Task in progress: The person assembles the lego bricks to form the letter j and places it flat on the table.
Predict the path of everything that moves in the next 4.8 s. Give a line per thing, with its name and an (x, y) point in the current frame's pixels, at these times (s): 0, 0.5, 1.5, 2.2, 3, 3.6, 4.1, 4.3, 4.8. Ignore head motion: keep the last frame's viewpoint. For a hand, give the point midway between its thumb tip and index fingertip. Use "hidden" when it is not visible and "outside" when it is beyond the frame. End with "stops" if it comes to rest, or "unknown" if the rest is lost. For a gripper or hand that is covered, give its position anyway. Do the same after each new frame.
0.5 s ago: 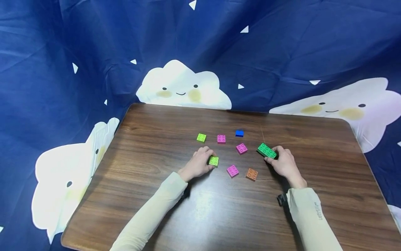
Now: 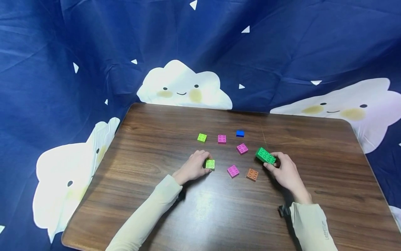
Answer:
dark green long brick: (266, 157) (250, 173) (232, 182) (232, 170) (230, 171) stops
brown square brick: (253, 174) (253, 174) (253, 174) (256, 166) stops
pink square brick: (233, 171) (233, 171) (233, 171) (233, 161) stops
left hand: (216, 166) (215, 170) (216, 171) (216, 172) (215, 171) (216, 172) (217, 172) (218, 171) (223, 169)
right hand: (273, 158) (257, 176) (239, 183) (239, 171) (237, 172) stops

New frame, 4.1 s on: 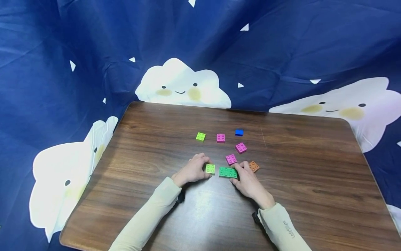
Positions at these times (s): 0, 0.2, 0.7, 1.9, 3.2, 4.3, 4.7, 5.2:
lime green square brick: (210, 169) (211, 168) (215, 167) (219, 170) stops
left hand: (216, 171) (217, 171) (222, 169) (226, 172) stops
right hand: (235, 172) (235, 173) (235, 172) (234, 173) (235, 172) (252, 162) (259, 165) (257, 167)

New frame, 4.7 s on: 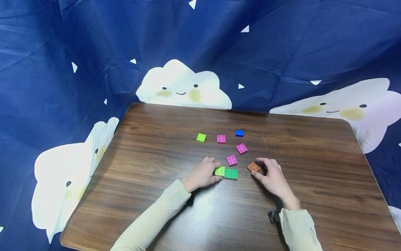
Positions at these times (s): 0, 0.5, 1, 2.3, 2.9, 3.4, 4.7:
brown square brick: (254, 168) (253, 168) (254, 168) (244, 171) (239, 172) stops
right hand: (259, 166) (258, 168) (259, 168) (248, 171) (242, 172) (242, 173) (239, 156)

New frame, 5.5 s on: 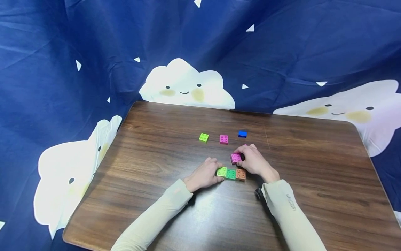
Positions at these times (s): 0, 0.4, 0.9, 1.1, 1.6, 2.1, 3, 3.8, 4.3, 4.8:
pink square brick: (236, 158) (240, 153) (245, 158) (246, 159) (243, 164) (241, 166) stops
right hand: (241, 158) (244, 153) (250, 157) (251, 158) (246, 165) (244, 166) (243, 168) (242, 168) (242, 168) (249, 158)

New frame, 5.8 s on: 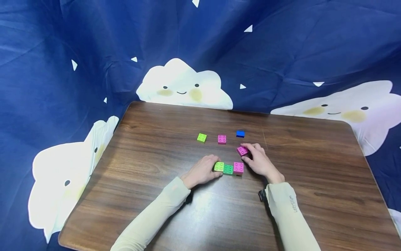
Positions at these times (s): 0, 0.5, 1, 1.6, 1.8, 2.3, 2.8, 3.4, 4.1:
pink square brick: (242, 151) (245, 156) (246, 157) (251, 157) (252, 157) (246, 160) (241, 164) stops
right hand: (247, 150) (250, 157) (251, 157) (255, 158) (256, 158) (250, 161) (245, 163) stops

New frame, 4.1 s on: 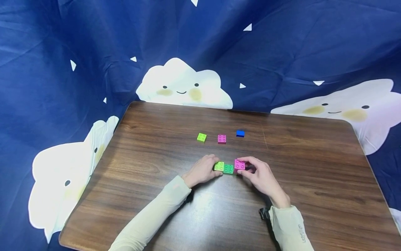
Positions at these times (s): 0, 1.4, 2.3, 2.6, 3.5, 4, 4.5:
lime green square brick: (202, 137) (202, 137) (203, 138) (203, 138) (222, 150) (237, 160) (238, 162)
left hand: (226, 169) (226, 168) (211, 139) (210, 140) (228, 150) (243, 161) (244, 164)

